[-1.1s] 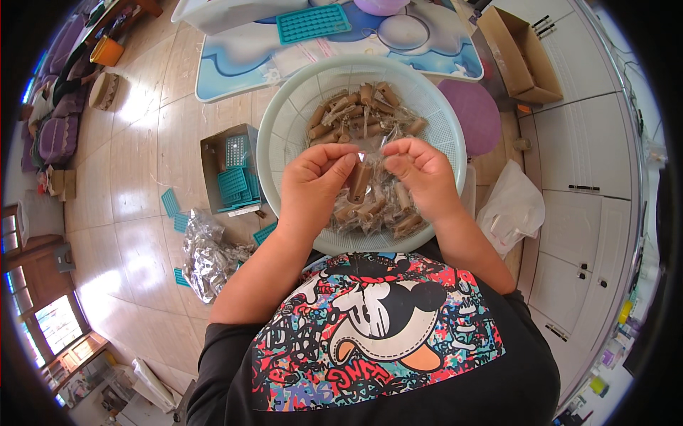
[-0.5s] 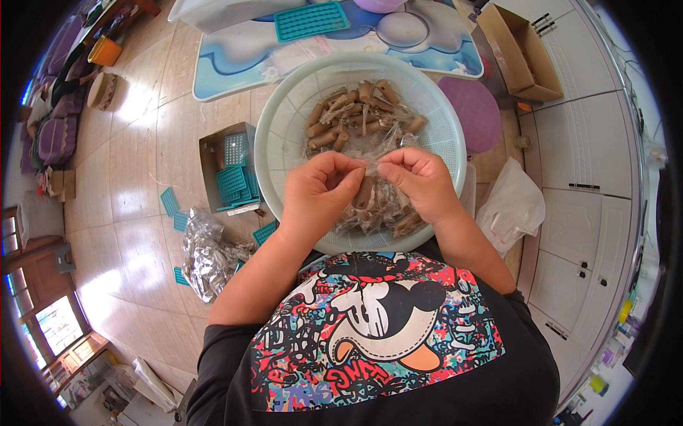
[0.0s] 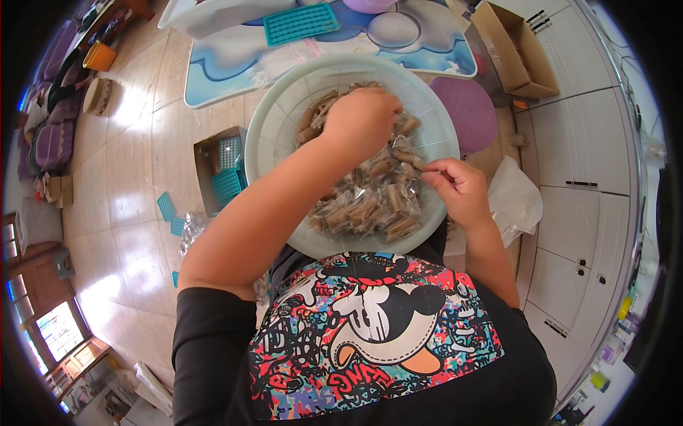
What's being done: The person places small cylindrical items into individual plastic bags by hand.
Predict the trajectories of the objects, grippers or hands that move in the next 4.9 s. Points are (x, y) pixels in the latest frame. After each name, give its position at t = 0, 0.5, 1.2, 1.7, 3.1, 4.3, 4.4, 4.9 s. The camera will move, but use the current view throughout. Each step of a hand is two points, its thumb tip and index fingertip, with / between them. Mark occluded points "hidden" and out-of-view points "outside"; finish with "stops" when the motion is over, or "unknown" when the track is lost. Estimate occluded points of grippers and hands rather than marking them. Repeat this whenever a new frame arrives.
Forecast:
brown cylinder with twine: hidden hidden (361, 170) (337, 187) (371, 170) (379, 154) (372, 159) (379, 154)
left hand: (391, 118)/(393, 109) (397, 107)/(399, 99) (375, 139)/(375, 133) (359, 155)/(369, 147) (357, 169)/(364, 169) (267, 63)/(250, 50) (263, 59)/(244, 53) (243, 74)/(237, 72)
right hand: (427, 176)/(430, 170) (434, 166)/(434, 163) (405, 137)/(388, 119) (388, 149)/(391, 142) (420, 121)/(417, 124) (390, 156)/(386, 147) (385, 157)/(380, 151) (391, 157)/(384, 143)

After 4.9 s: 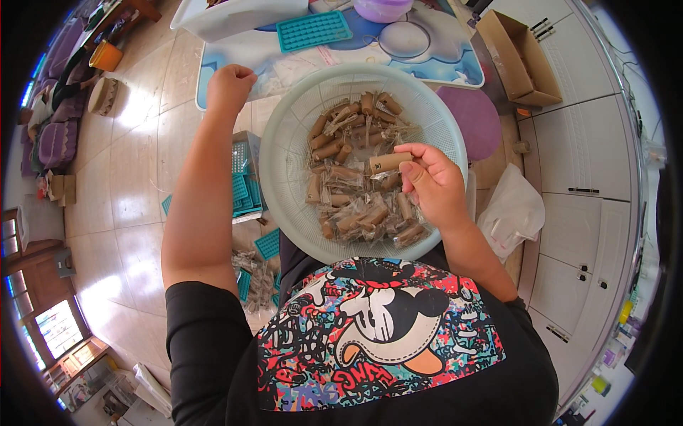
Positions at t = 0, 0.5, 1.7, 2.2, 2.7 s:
brown cylinder with twine: (391, 162) hidden (386, 152) (372, 159) (399, 167)
small clear plastic bag: (269, 81) (279, 76) (255, 170) (325, 199) (344, 188)
left hand: (254, 79)/(248, 77) (260, 64)/(260, 66) (247, 162)/(244, 164) (303, 193)/(300, 193) (323, 183)/(320, 187)

